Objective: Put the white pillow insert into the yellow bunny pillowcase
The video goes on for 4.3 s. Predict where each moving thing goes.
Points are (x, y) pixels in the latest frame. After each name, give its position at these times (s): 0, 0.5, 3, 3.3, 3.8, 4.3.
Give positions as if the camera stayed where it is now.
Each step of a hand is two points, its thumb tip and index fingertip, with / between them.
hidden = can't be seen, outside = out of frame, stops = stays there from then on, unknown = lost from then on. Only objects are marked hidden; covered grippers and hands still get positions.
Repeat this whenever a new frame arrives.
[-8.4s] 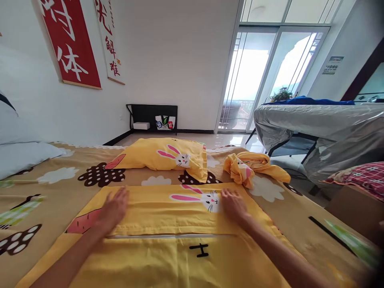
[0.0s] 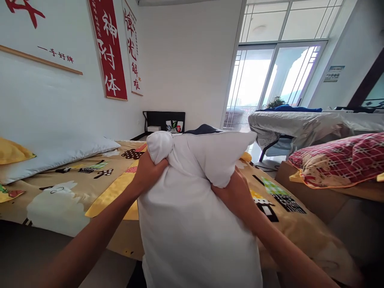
yellow bunny pillowcase: (117, 196) (117, 196) (117, 196) (117, 196) (117, 196) (156, 180)
white pillow insert: (198, 212) (188, 221) (222, 178) (215, 167) (212, 171) (214, 166)
left hand: (165, 159)/(163, 151) (182, 165)/(163, 137) (169, 167)/(167, 160) (169, 165)/(169, 163) (174, 173)/(171, 161) (171, 183)/(173, 178)
right hand: (213, 179)/(214, 167) (195, 176)/(192, 179) (225, 208)/(217, 184) (172, 181)/(163, 146) (184, 174)/(182, 170) (200, 142)/(195, 142)

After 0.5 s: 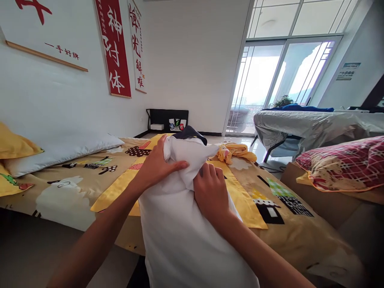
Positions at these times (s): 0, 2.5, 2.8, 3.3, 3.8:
yellow bunny pillowcase: (126, 190) (126, 190) (126, 190) (126, 190) (159, 178)
white pillow insert: (192, 220) (226, 178) (219, 167) (216, 170) (219, 165)
left hand: (186, 164)/(167, 135) (172, 166)/(170, 159) (173, 163)/(173, 162) (177, 171)/(174, 159) (174, 181)/(176, 176)
right hand: (199, 175)/(196, 178) (229, 207)/(220, 183) (175, 180)/(167, 144) (187, 172)/(185, 169) (204, 140)/(199, 141)

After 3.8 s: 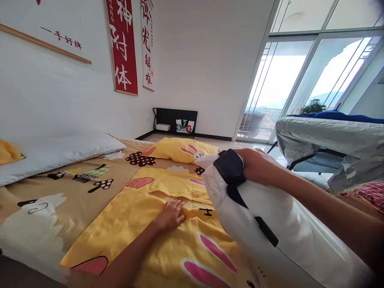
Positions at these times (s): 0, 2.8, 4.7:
yellow bunny pillowcase: (165, 224) (153, 210) (144, 207)
white pillow insert: (276, 224) (255, 220) (253, 213)
left hand: (185, 214)/(186, 205) (151, 196)/(155, 196) (179, 173)/(177, 173)
right hand: (241, 167)/(231, 166) (169, 194)/(170, 189) (151, 226)/(149, 211)

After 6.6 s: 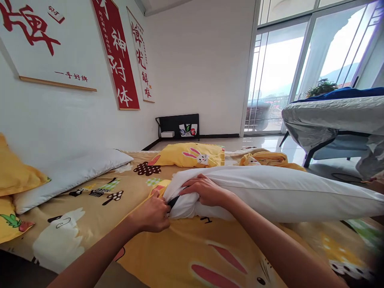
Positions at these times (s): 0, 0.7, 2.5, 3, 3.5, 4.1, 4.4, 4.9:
yellow bunny pillowcase: (177, 244) (189, 256) (161, 239) (170, 249) (159, 235) (146, 220) (147, 205) (151, 212)
white pillow insert: (264, 194) (274, 212) (274, 214) (270, 220) (273, 240) (252, 233) (246, 227) (267, 236)
left hand: (167, 217)/(165, 220) (173, 247)/(172, 231) (208, 264)/(204, 253) (188, 241)/(182, 242) (207, 246)/(197, 241) (186, 285)/outside (173, 198)/(179, 181) (211, 177)/(213, 170)
right hand: (201, 196)/(179, 196) (193, 220)/(183, 221) (224, 216)/(205, 207) (216, 232)/(211, 233) (217, 267)/(214, 267) (203, 192)/(208, 183) (205, 197)/(211, 186) (202, 196)/(200, 199)

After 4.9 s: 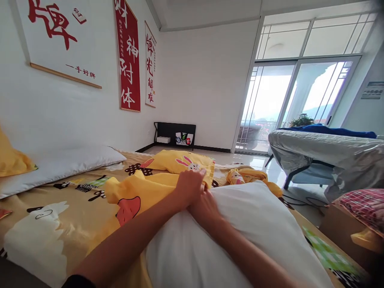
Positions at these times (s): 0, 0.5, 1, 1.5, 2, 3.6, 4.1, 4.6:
yellow bunny pillowcase: (141, 208) (146, 201) (176, 180) (175, 186) (183, 190) (200, 195) (190, 199) (187, 198)
white pillow insert: (237, 236) (230, 237) (255, 217) (269, 212) stops
left hand: (199, 183)/(202, 178) (200, 191)/(202, 189) (223, 190)/(226, 190) (225, 210)/(229, 207) (134, 187)/(131, 181) (139, 162)/(135, 171) (153, 169)/(154, 174) (133, 197)/(134, 198)
right hand: (188, 200)/(187, 203) (218, 211)/(222, 208) (229, 189)/(228, 188) (203, 165)/(199, 148) (205, 160)/(212, 167) (238, 168)/(242, 176) (215, 168)/(208, 157) (140, 168)/(149, 173)

